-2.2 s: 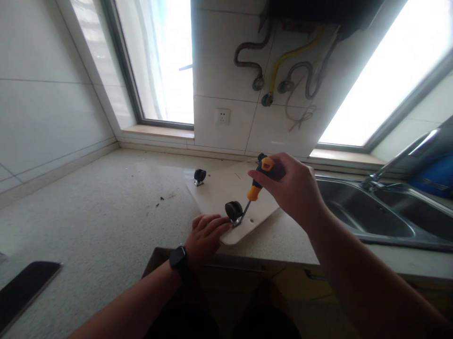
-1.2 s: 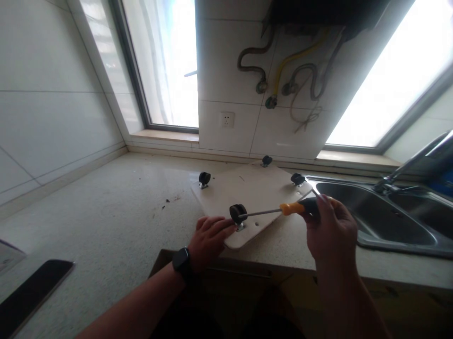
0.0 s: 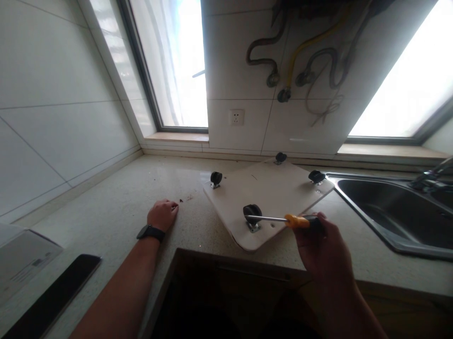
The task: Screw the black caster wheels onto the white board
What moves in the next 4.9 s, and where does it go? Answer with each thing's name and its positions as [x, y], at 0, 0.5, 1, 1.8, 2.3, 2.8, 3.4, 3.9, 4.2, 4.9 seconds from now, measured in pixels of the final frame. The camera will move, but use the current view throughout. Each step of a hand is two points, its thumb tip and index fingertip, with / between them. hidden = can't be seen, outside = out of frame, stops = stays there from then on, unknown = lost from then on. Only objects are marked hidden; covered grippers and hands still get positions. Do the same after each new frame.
orange and black screwdriver: [295, 221] [295, 225] [293, 227] [296, 231] [302, 238] [311, 249] [300, 208] [285, 206] [283, 206] [278, 205]
small dark screw: [176, 205] [211, 203] [233, 224] [236, 222] [235, 221] [239, 226] [273, 237] hidden hidden hidden
left hand: [179, 206]/[179, 208] [209, 204]/[212, 202] [227, 215]/[227, 219] [233, 217]/[232, 228] [233, 217]/[231, 225] [231, 216]/[235, 227] [244, 217]/[248, 221] [254, 220]/[258, 219] [261, 221]/[265, 220] [265, 223]/[267, 223]
right hand: [317, 215]/[317, 216] [317, 218]/[317, 219] [321, 219]/[319, 220] [333, 224]/[336, 225] unknown

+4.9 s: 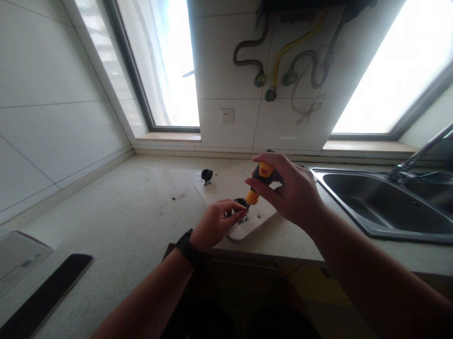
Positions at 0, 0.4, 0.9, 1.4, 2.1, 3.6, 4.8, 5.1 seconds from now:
orange and black screwdriver: [254, 193] [251, 190] [245, 190] stops
right hand: [247, 184]/[253, 164] [240, 178]/[252, 165] [252, 181]/[234, 158] [248, 180]/[233, 156] [246, 172]/[239, 158] [252, 178]/[237, 160] [236, 175]/[246, 159] [246, 179]/[237, 161]

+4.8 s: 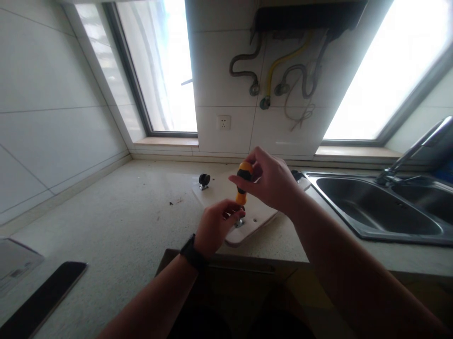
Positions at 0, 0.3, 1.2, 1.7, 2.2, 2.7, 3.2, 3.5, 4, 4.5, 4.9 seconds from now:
right hand: [232, 180]/[241, 165] [241, 183]/[233, 167] [227, 183]/[247, 170] [238, 182]/[232, 168] [241, 187]/[229, 160] [235, 181]/[249, 167] [233, 181]/[252, 171] [243, 184]/[237, 157] [238, 179]/[250, 169] [237, 182]/[247, 169] [241, 186]/[235, 172]

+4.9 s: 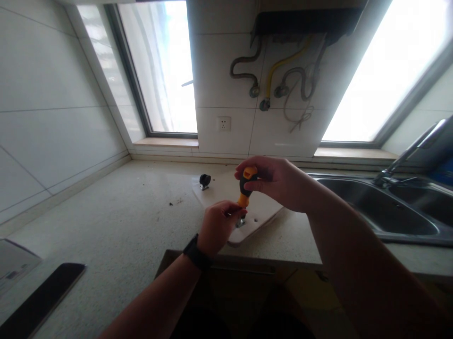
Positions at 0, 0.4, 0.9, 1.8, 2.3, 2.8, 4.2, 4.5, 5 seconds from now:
orange and black screwdriver: [243, 197] [245, 198] [241, 195] [238, 194] [269, 188] [294, 247] [305, 235] [302, 225] [303, 232]
white board with black casters: [255, 200] [255, 200] [255, 200] [255, 200] [255, 200] [253, 191] hidden [244, 202] [247, 202]
left hand: [246, 211]/[244, 212] [246, 212]/[245, 211] [244, 210]/[243, 210] [241, 209]/[241, 209] [213, 197]/[217, 197] [209, 199]/[212, 203] unknown
right hand: [243, 186]/[237, 171] [234, 181]/[243, 171] [231, 182]/[236, 171] [234, 185]/[236, 169] [277, 168]/[279, 150] [284, 214]/[287, 217] [285, 212]/[273, 202] [287, 224]/[281, 211] [283, 232]/[284, 221]

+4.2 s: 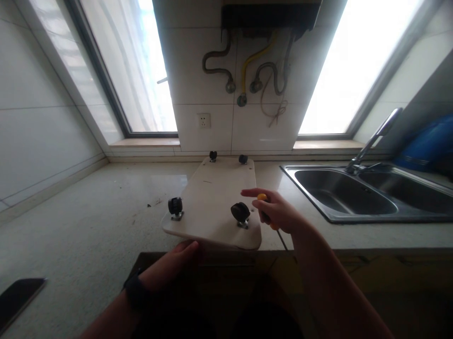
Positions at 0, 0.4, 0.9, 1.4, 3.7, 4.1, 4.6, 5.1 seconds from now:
orange and black screwdriver: [273, 222] [270, 213] [271, 219] [279, 218] [259, 171] [261, 175] stops
white board with black casters: hidden [218, 196] [219, 195] [221, 196] [226, 199] stops
right hand: [254, 201]/[244, 193] [256, 213]/[252, 201] [253, 222]/[255, 211] [261, 222]/[263, 213] [277, 162]/[269, 163] [275, 163]/[269, 166] unknown

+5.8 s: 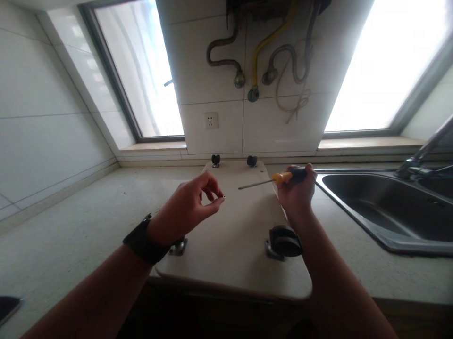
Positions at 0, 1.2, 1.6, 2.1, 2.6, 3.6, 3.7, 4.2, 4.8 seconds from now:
orange and black screwdriver: [280, 178] [273, 185] [273, 189] [278, 188] [302, 184] [263, 195] [262, 197] [264, 192] [260, 195]
small dark screw: [223, 197] [227, 204] [228, 208] [231, 215] [253, 232] [253, 257] [252, 258] [257, 256] [257, 268]
left hand: [224, 201]/[218, 196] [225, 207]/[231, 190] [224, 210]/[232, 193] [231, 219]/[236, 199] [237, 233]/[245, 225] [242, 242]/[253, 232] [242, 242]/[252, 233] [242, 238]/[251, 230] [268, 217]/[270, 219]
right hand: [308, 165]/[297, 170] [307, 166]/[291, 172] [307, 169]/[289, 175] [315, 168]/[296, 170] [328, 123]/[321, 148] [246, 146]/[264, 162] [243, 148]/[263, 165] [244, 146]/[270, 164] [244, 160]/[230, 143]

